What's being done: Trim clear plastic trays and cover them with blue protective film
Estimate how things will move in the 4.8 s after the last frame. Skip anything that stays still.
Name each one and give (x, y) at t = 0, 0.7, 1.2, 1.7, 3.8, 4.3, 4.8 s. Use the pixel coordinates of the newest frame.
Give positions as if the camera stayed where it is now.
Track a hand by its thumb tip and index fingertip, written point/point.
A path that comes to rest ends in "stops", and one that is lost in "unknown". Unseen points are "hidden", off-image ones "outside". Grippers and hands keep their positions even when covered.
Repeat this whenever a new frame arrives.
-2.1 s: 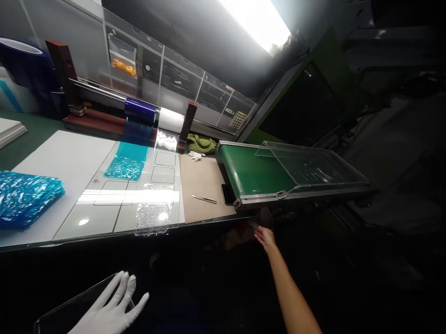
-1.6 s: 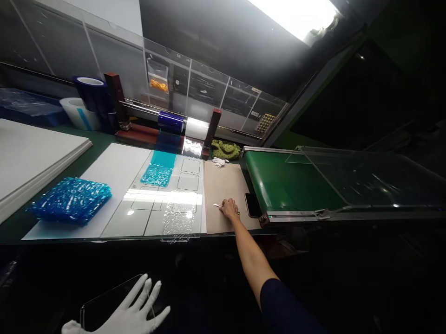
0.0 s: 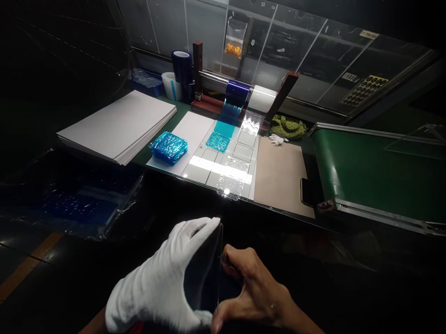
clear plastic tray: (208, 271) (210, 265) (211, 244) (207, 225) (222, 210) (229, 203) (240, 162)
white utility knife: (225, 260) (226, 261) (250, 230) (272, 184) (275, 187) stops
left hand: (209, 315)/(216, 219) (216, 309)/(219, 217) (211, 266)/(211, 205) (206, 238)/(196, 197) (228, 217)/(223, 174) (229, 193)/(222, 169) (220, 167)/(200, 143)
right hand: outside/(215, 275) (208, 320)/(232, 283) (237, 242)/(244, 233) (271, 183)/(274, 174) (251, 258)/(260, 227) (225, 223)/(245, 190) (245, 171)/(259, 145)

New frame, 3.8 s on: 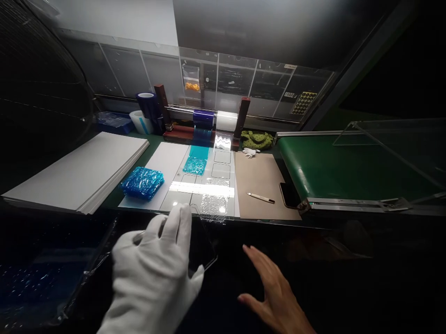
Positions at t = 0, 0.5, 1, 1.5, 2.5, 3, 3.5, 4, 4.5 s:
clear plastic tray: (198, 243) (209, 231) (216, 182) (218, 171) stops
blue protective film strip: (199, 155) (199, 155) (199, 155) (199, 155) (198, 154) (195, 153) (193, 150) (183, 173) (185, 172)
clear tray on blue film: (195, 166) (195, 166) (195, 166) (195, 166) (194, 170) (192, 170) (190, 167) (179, 202) (178, 210)
left hand: (201, 252)/(187, 206) (204, 221)/(192, 197) (192, 195)/(167, 177) (197, 218)/(175, 213) (188, 151)/(186, 153) (187, 155)/(186, 157) (180, 161)/(179, 164) (165, 204)/(153, 209) (159, 212)/(160, 218)
right hand: (241, 291)/(242, 250) (206, 256)/(218, 214) (223, 190)/(229, 163) (223, 174)/(223, 155) (228, 190)/(229, 176) (230, 178)/(230, 172) (196, 169)/(196, 179) (182, 217)/(184, 228) (178, 223)/(182, 234)

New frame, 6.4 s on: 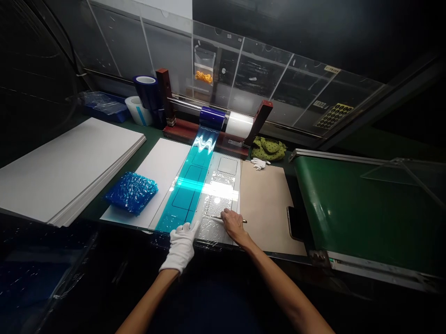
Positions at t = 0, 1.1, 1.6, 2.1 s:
white utility knife: (229, 219) (229, 218) (227, 217) (244, 224)
left hand: (197, 237)/(195, 225) (203, 249)/(204, 239) (200, 253)/(209, 244) (200, 252)/(209, 241)
right hand: (225, 215)/(223, 220) (223, 215)/(222, 218) (222, 213)/(221, 219) (240, 220)/(239, 224)

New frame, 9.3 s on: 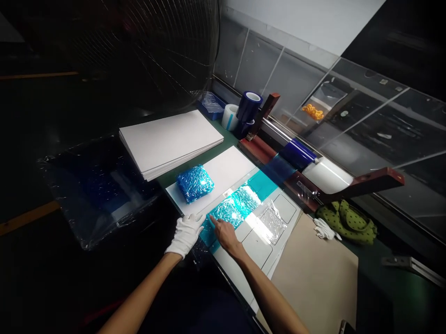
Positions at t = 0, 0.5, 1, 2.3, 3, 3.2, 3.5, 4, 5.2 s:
white utility knife: (216, 224) (228, 241) (246, 256) (249, 226) (236, 203) (239, 207) (253, 229) (239, 241) (249, 241)
clear tray on blue film: (204, 239) (202, 239) (199, 246) (188, 181) (194, 181) (194, 181) (194, 181) (194, 181) hidden
clear plastic tray: (226, 216) (226, 216) (226, 216) (226, 216) (226, 216) (226, 216) (226, 216) (226, 216) (195, 179)
left hand: (201, 226)/(204, 215) (193, 226)/(183, 219) (191, 235)/(190, 234) (179, 169)/(172, 162) (224, 205)/(225, 197) (224, 205)/(226, 197) (225, 204)/(224, 196) (217, 223)/(215, 232) (190, 182)/(185, 182)
right hand: (218, 225)/(210, 215) (234, 247)/(223, 236) (254, 270)/(242, 251) (253, 236)/(247, 221) (239, 206)/(230, 197) (243, 211)/(234, 203) (261, 235)/(250, 225) (242, 246)/(241, 246) (251, 244)/(249, 248)

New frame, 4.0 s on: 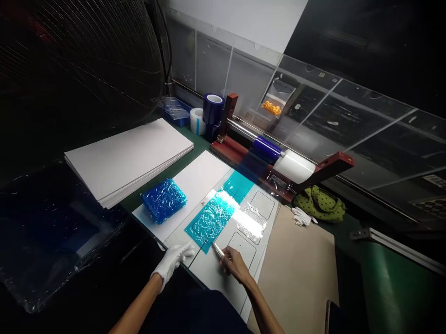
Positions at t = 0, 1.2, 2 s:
white utility knife: (220, 252) (228, 250) (268, 263)
clear plastic tray: (203, 229) (162, 197) (163, 198)
left hand: (193, 240)/(193, 250) (153, 204)/(151, 203) (220, 234)/(222, 212)
right hand: (223, 258)/(223, 258) (229, 255)/(230, 259) (274, 265)/(270, 268)

